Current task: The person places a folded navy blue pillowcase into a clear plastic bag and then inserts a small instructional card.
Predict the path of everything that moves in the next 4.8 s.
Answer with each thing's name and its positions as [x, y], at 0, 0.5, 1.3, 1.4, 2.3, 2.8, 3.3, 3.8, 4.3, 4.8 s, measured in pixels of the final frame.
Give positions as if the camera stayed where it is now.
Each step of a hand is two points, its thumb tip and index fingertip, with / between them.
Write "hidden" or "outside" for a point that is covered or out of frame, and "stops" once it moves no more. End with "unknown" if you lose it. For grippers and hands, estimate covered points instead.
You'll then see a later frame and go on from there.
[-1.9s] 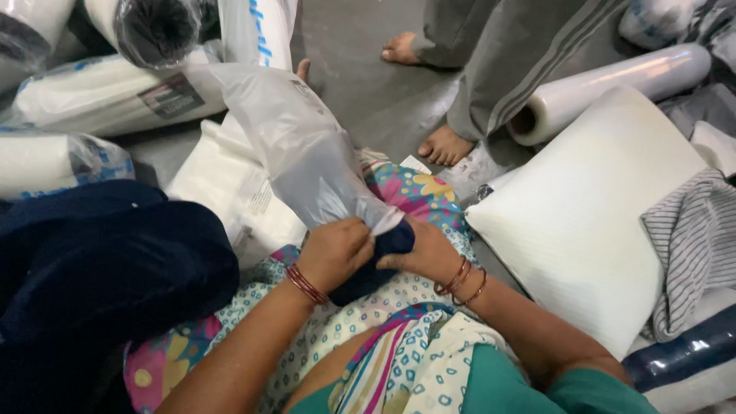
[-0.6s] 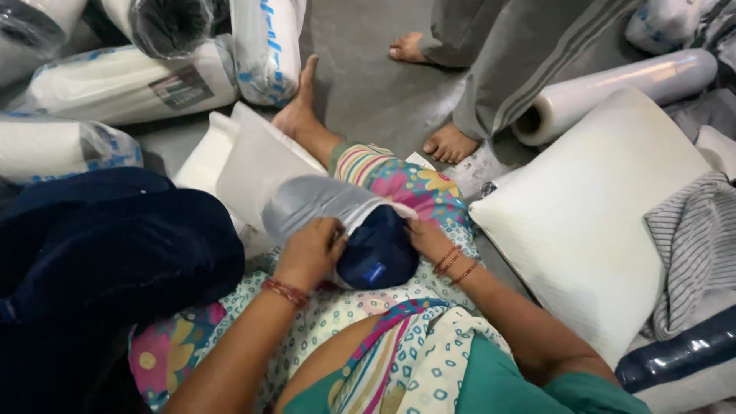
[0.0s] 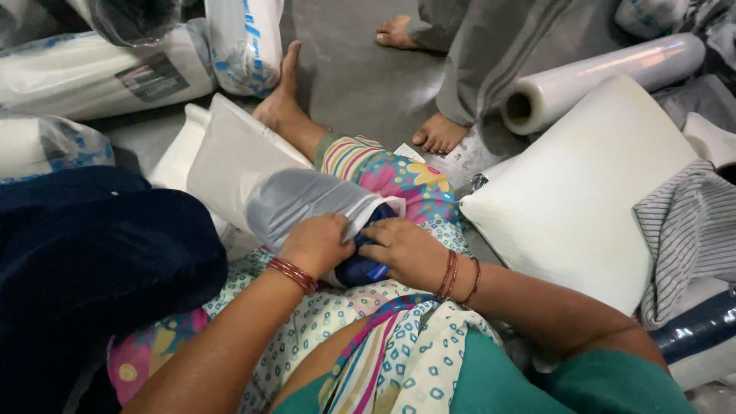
folded navy blue pillowcase: [322, 222] [320, 217] [297, 212] [297, 207] [341, 246] [327, 237] [322, 220] [315, 210] [319, 186] [299, 187]
clear plastic bag: [282, 190] [277, 188] [266, 187] [268, 183] [310, 207] [302, 203] [293, 189] [285, 179] [295, 158] [289, 153]
left hand: [351, 245]/[340, 232] [342, 246]/[334, 243] [370, 256]/[361, 254] [369, 252]/[360, 252] [373, 275]/[353, 263] [364, 264]/[350, 246] [366, 240]/[367, 235] [361, 226]/[360, 220] [392, 234]/[391, 229] [389, 224]/[393, 217]
right hand: [389, 267]/[362, 250] [386, 258]/[360, 245] [345, 249]/[333, 217] [349, 231]/[337, 211] [409, 227]/[399, 212] [386, 229]/[382, 217] [390, 247]/[399, 241] [366, 270]/[357, 251] [369, 260]/[361, 250] [355, 216]/[345, 196]

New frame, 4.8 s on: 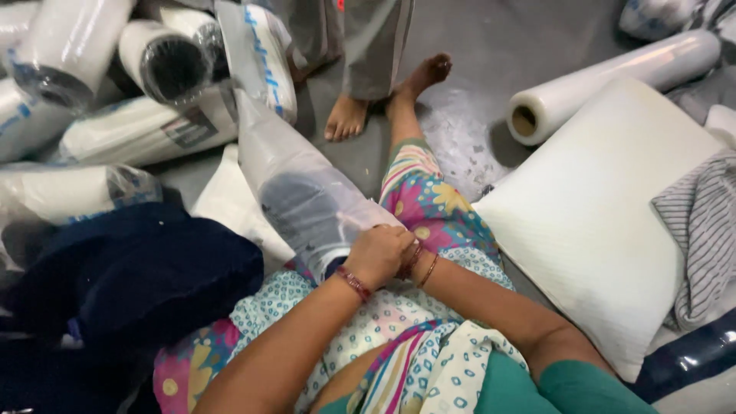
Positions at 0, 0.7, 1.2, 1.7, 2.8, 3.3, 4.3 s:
folded navy blue pillowcase: [316, 221] [343, 220] [332, 223] [319, 218] [296, 209] [324, 219] [323, 210]
clear plastic bag: [305, 190] [324, 192] [326, 201] [314, 193] [285, 195] [315, 208] [317, 202]
left hand: [403, 250]/[407, 244] [351, 251]/[351, 230] [348, 258]/[347, 250] [385, 258]/[366, 262] [415, 270]/[406, 268] [364, 262]/[362, 250] [410, 259]/[420, 245]
right hand: [371, 244]/[360, 226] [378, 254]/[370, 227] [355, 255]/[359, 201] [371, 253]/[369, 238] [382, 251]/[379, 236] [383, 262]/[378, 246] [378, 279]/[363, 260]

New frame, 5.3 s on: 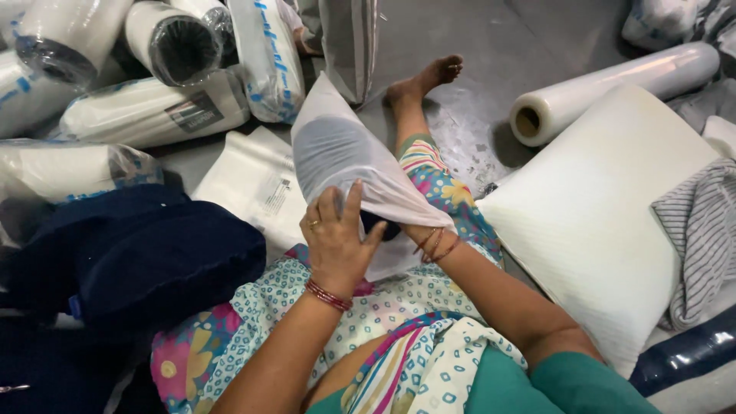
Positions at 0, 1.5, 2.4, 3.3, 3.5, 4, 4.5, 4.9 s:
folded navy blue pillowcase: [343, 173] [338, 177] [317, 220] [328, 183] [338, 189] [328, 203] [319, 197] [310, 196]
clear plastic bag: [351, 173] [341, 183] [331, 220] [345, 190] [348, 193] [336, 205] [331, 205] [327, 208]
left hand: [384, 221]/[358, 182] [408, 239]/[413, 210] [409, 240]/[403, 230] [427, 253]/[416, 221] [433, 275]/[423, 220] [401, 250]/[412, 240] [404, 262]/[397, 252] [429, 271]/[408, 272]
right hand: [371, 199]/[354, 180] [376, 238]/[367, 223] [376, 257]/[364, 241] [372, 234]/[367, 194] [414, 259]/[403, 215] [390, 264]/[380, 246] [350, 259]/[344, 240] [345, 241]/[344, 217]

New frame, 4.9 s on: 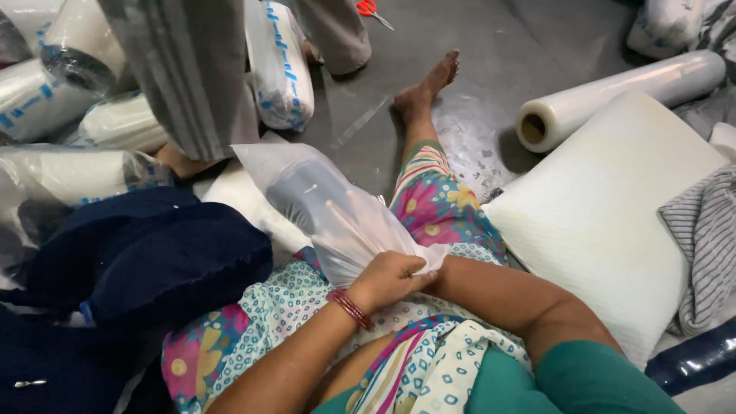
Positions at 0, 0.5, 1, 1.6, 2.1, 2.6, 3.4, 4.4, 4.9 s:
folded navy blue pillowcase: [316, 201] [309, 189] [332, 162] [374, 181] [373, 178] [370, 176] [366, 183] hidden hidden
clear plastic bag: [333, 213] [337, 209] [357, 190] [381, 198] [390, 196] [388, 199] [385, 212] hidden hidden
left hand: [434, 276]/[413, 276] [441, 277]/[420, 280] [442, 274]/[430, 264] [413, 240]/[410, 229] [419, 246]/[413, 224] [393, 228]/[395, 214] [398, 278]/[415, 262] unknown
right hand: [351, 245]/[350, 222] [349, 223]/[354, 196] [346, 216]/[347, 188] [406, 255]/[403, 242] [406, 238]/[405, 222] [391, 236]/[390, 220] [390, 299]/[371, 283] [463, 230]/[471, 218] [446, 197]/[450, 190]

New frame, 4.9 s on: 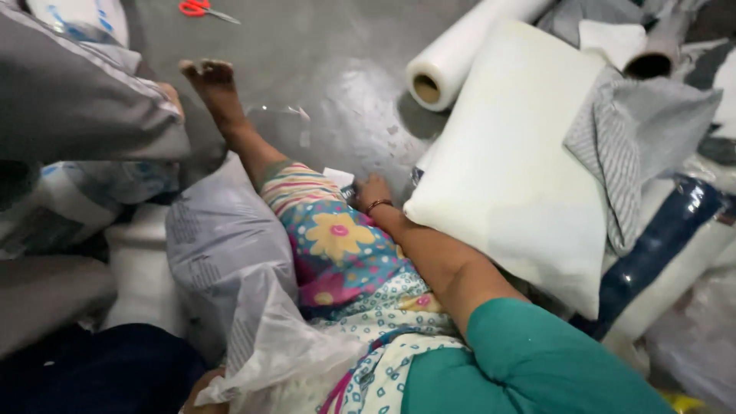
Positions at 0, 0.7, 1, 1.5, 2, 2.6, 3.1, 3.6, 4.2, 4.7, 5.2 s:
folded navy blue pillowcase: hidden [229, 237] [211, 255] [208, 267] [201, 270] [222, 257] [280, 281] hidden hidden hidden hidden
clear plastic bag: hidden [283, 257] [275, 244] [291, 230] [301, 233] [286, 237] [351, 195] hidden hidden hidden [184, 60]
small instructional card: [351, 194] [343, 155] [379, 264] [328, 259] [265, 237] [233, 263] hidden hidden hidden hidden hidden
clear plastic bag: [144, 270] [144, 270] [144, 270] [144, 270] [144, 270] [144, 270] [144, 270] [144, 270] [144, 270] [151, 300] [156, 293]
right hand: [357, 193]/[358, 184] [359, 172]/[364, 145] [413, 255]/[396, 249] [378, 276]/[369, 266] [365, 277]/[357, 268] [346, 335]/[326, 296] [323, 155]/[321, 142] [202, 229]/[188, 191] outside [212, 312]/[212, 304] [198, 251]/[199, 244]

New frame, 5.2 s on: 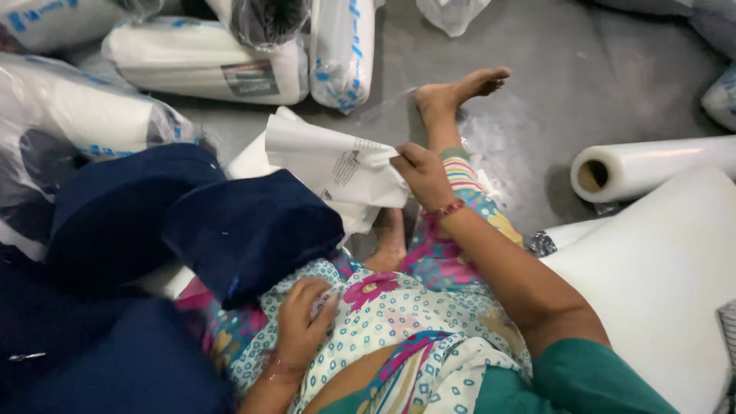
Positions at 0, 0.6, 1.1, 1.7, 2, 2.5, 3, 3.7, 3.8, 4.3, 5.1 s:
clear plastic bag: [339, 167] [364, 186] [346, 190] [340, 241] [348, 233] [375, 236] [389, 222] [424, 236] [410, 229] [436, 211] [371, 235]
left hand: [334, 299]/[328, 286] [301, 229]/[313, 217] [307, 228]/[306, 236] [331, 241]/[336, 244] [365, 227]/[365, 227] [374, 234]/[371, 232] [356, 233]/[346, 217] [447, 231]/[448, 208] [459, 240]/[459, 220] [457, 253]/[467, 238] [461, 251]/[467, 237]
right hand: [393, 160]/[394, 156] [464, 185]/[456, 183] [436, 199]/[433, 198] [346, 277]/[350, 233] [369, 269]/[379, 232] [419, 221]/[413, 222] [470, 205]/[471, 199] [460, 262]/[452, 252] [442, 249]/[436, 243] [424, 232]/[418, 206] [396, 228]/[394, 222]

